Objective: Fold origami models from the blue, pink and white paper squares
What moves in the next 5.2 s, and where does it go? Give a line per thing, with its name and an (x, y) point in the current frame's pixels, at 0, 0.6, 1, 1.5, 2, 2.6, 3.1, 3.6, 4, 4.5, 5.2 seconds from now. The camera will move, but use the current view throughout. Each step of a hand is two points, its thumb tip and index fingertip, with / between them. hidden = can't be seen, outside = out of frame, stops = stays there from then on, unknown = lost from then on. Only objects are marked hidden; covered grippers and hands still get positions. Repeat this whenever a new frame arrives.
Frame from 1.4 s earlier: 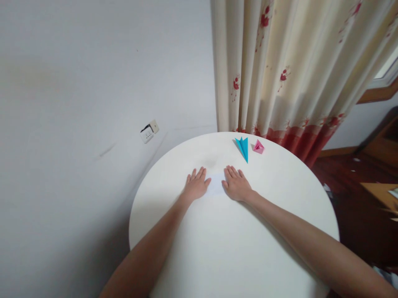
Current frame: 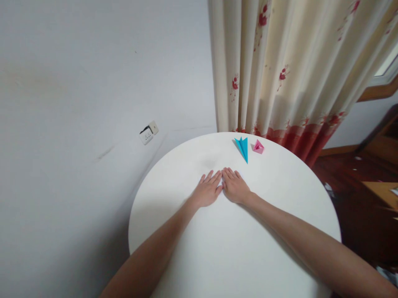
white paper square: (222, 184) (216, 185) (225, 186) (227, 184) (226, 184) (225, 185) (224, 183) (223, 177) (225, 156) (220, 190) (224, 191)
left hand: (221, 186)/(223, 174) (210, 181)/(207, 172) (224, 198)/(225, 179) (223, 197)/(225, 182) (216, 202)/(222, 181) (215, 203)/(221, 180) (211, 187)/(218, 178) (200, 167)/(204, 163) (182, 160)/(181, 153) (208, 175)/(214, 174) (212, 182)/(214, 171)
right hand: (224, 182)/(222, 171) (223, 183)/(224, 171) (234, 172)/(229, 165) (240, 169)/(237, 167) (242, 194)/(233, 172) (244, 186)/(234, 173) (242, 175)/(236, 174) (240, 159)/(242, 166) (239, 153)/(232, 150) (227, 197)/(219, 194) (233, 175)/(226, 167)

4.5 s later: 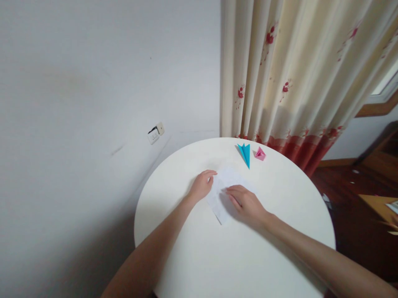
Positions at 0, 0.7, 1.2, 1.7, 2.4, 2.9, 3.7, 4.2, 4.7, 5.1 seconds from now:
white paper square: (224, 191) (226, 193) (227, 191) (226, 187) (226, 189) (224, 187) (226, 183) stops
left hand: (213, 177)/(218, 176) (216, 183)/(218, 173) (225, 196)/(223, 180) (218, 192)/(219, 179) (216, 186)/(218, 185) (215, 178)/(217, 180) (216, 175)/(218, 178) (216, 177)/(217, 179) (216, 175)/(217, 178) (220, 179)/(220, 180)
right hand: (230, 197)/(222, 194) (235, 178)/(229, 170) (234, 187)/(230, 178) (235, 187)/(233, 179) (236, 181)/(234, 181) (234, 180)/(232, 181) (237, 177)/(233, 176) (239, 173)/(235, 174) stops

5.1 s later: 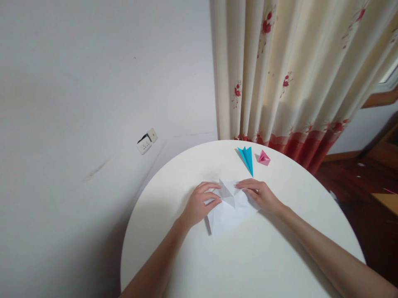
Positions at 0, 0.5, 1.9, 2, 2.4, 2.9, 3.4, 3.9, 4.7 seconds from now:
white paper square: (229, 205) (230, 216) (231, 193) (232, 194) (233, 198) (231, 215) (231, 210) (230, 217) (229, 211)
left hand: (221, 200)/(221, 201) (223, 210)/(228, 213) (218, 194)/(221, 194) (220, 195)/(222, 196) (222, 197)/(225, 198) (220, 198)/(221, 199) (231, 204)/(230, 202) (231, 204)/(230, 207) (222, 193)/(222, 204)
right hand: (244, 189)/(236, 188) (242, 196)/(234, 195) (241, 189)/(239, 189) (241, 189)/(237, 189) (252, 181)/(250, 168) (242, 190)/(236, 195) (235, 198)/(234, 196) (231, 204)/(234, 209) (238, 190)/(241, 201)

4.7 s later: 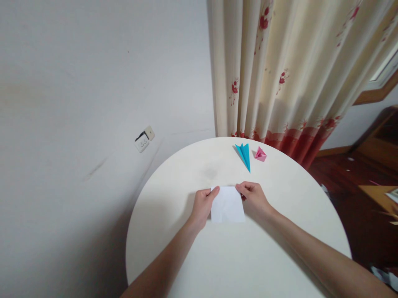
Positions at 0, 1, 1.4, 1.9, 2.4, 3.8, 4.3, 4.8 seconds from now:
white paper square: (227, 204) (227, 190) (227, 194) (227, 198) (223, 193) (223, 208) (225, 205) (224, 201)
left hand: (221, 188)/(221, 198) (229, 196)/(229, 194) (213, 184)/(215, 185) (224, 202)/(227, 199) (225, 193)/(225, 190) (221, 192)/(222, 197) stops
right hand: (235, 185)/(238, 195) (230, 196)/(234, 199) (229, 200)/(231, 201) (234, 189)/(240, 192) unknown

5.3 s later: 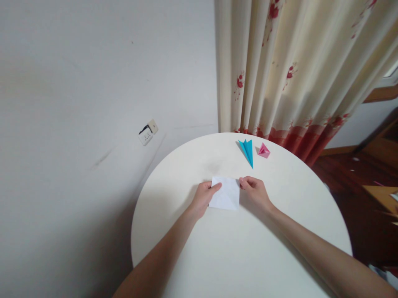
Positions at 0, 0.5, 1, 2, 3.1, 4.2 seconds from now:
left hand: (223, 185)/(224, 188) (223, 183)/(224, 189) (219, 178)/(223, 185) (228, 188)/(227, 188) (222, 182)/(224, 185) (220, 180)/(222, 187)
right hand: (239, 179)/(241, 187) (235, 187)/(232, 186) (236, 194)/(224, 186) (230, 192)/(229, 191) (232, 188)/(232, 194) (230, 189)/(229, 191)

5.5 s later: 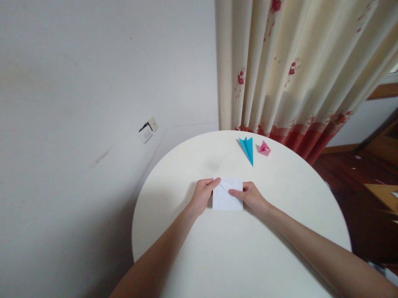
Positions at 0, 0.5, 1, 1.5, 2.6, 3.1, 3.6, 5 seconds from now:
white paper square: (228, 194) (233, 184) (233, 184) (230, 188) (228, 191) (227, 192) (227, 192) (228, 188)
left hand: (221, 178)/(223, 186) (221, 179)/(228, 177) (226, 183)/(232, 179) (229, 187)/(231, 185) (225, 181)/(227, 181) (221, 179)/(223, 185) (227, 185)/(228, 187) (210, 172)/(213, 173)
right hand: (230, 192)/(228, 192) (236, 181)/(234, 181) (235, 183)/(234, 182) (231, 187)/(231, 187) (229, 197)/(228, 195) (228, 198)/(227, 196) (228, 198)/(227, 196) (229, 191)/(229, 194)

